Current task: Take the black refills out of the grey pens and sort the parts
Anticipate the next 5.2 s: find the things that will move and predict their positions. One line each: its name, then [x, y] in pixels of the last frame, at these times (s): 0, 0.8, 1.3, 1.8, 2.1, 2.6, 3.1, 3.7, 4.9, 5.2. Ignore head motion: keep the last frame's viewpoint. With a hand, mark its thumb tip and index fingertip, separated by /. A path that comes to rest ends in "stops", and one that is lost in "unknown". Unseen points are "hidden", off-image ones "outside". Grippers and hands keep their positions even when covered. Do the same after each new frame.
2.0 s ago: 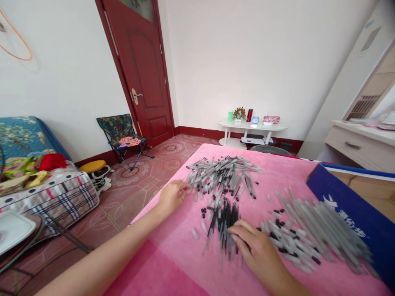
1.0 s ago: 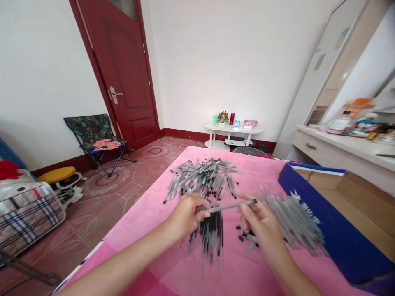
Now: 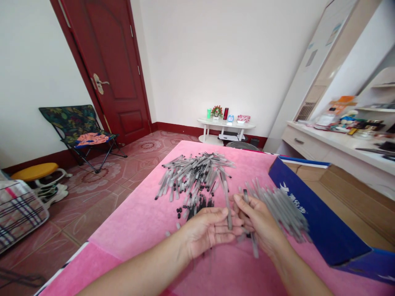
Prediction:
grey translucent pen: [228, 206] [283, 197] [265, 205] [238, 216] [226, 202] [236, 208] [209, 196] [201, 194] [208, 201] [205, 200]
left hand: [227, 209]/[235, 214] [225, 212]/[227, 210] [230, 224]/[230, 216] [233, 228]/[236, 227] [221, 209]/[224, 208] [223, 212]/[226, 209] [220, 208]/[219, 207] [205, 191]/[207, 197] [214, 204]/[217, 195] [209, 198]/[215, 200]
right hand: [236, 195]/[236, 208] [279, 199]/[287, 207] unknown

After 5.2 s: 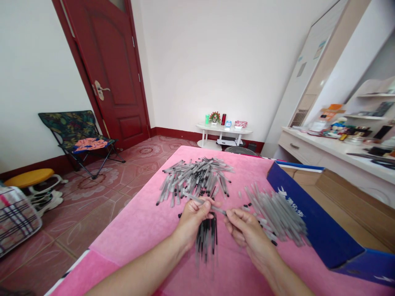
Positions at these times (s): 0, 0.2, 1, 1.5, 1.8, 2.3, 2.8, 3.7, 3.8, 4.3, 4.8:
grey translucent pen: [207, 205] [205, 205] [204, 204] [204, 204] [204, 203] [202, 203] [203, 206] [276, 203] [264, 200] [270, 182] hidden
small black pen end cap: hidden [225, 215] [224, 214] [224, 215] [225, 216] [225, 218] [242, 212] hidden hidden hidden hidden
black pen refill: hidden hidden hidden hidden hidden hidden hidden hidden hidden [233, 225] [202, 221]
left hand: [211, 202]/[216, 204] [209, 202]/[213, 206] [208, 202]/[213, 205] [210, 203]/[214, 206] [209, 203]/[214, 206] [205, 198]/[209, 202] [205, 197]/[210, 200] [222, 215]/[224, 212] [226, 219]/[229, 217] [232, 234]/[232, 246] [207, 211]/[205, 216]
right hand: [229, 209]/[229, 226] [225, 216]/[227, 224] [224, 215]/[225, 220] [223, 215]/[224, 227] [222, 217]/[223, 225] [224, 217]/[228, 226] [241, 212]/[238, 209] [272, 202]/[272, 197] [260, 199]/[259, 194] [264, 192]/[267, 185] [269, 192]/[252, 194]

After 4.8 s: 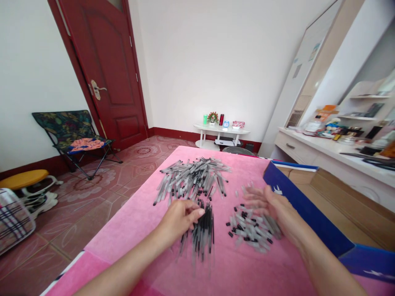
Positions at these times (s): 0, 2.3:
left hand: [204, 210]/[202, 215] [161, 247]/[172, 230]
right hand: [265, 191]/[248, 193] outside

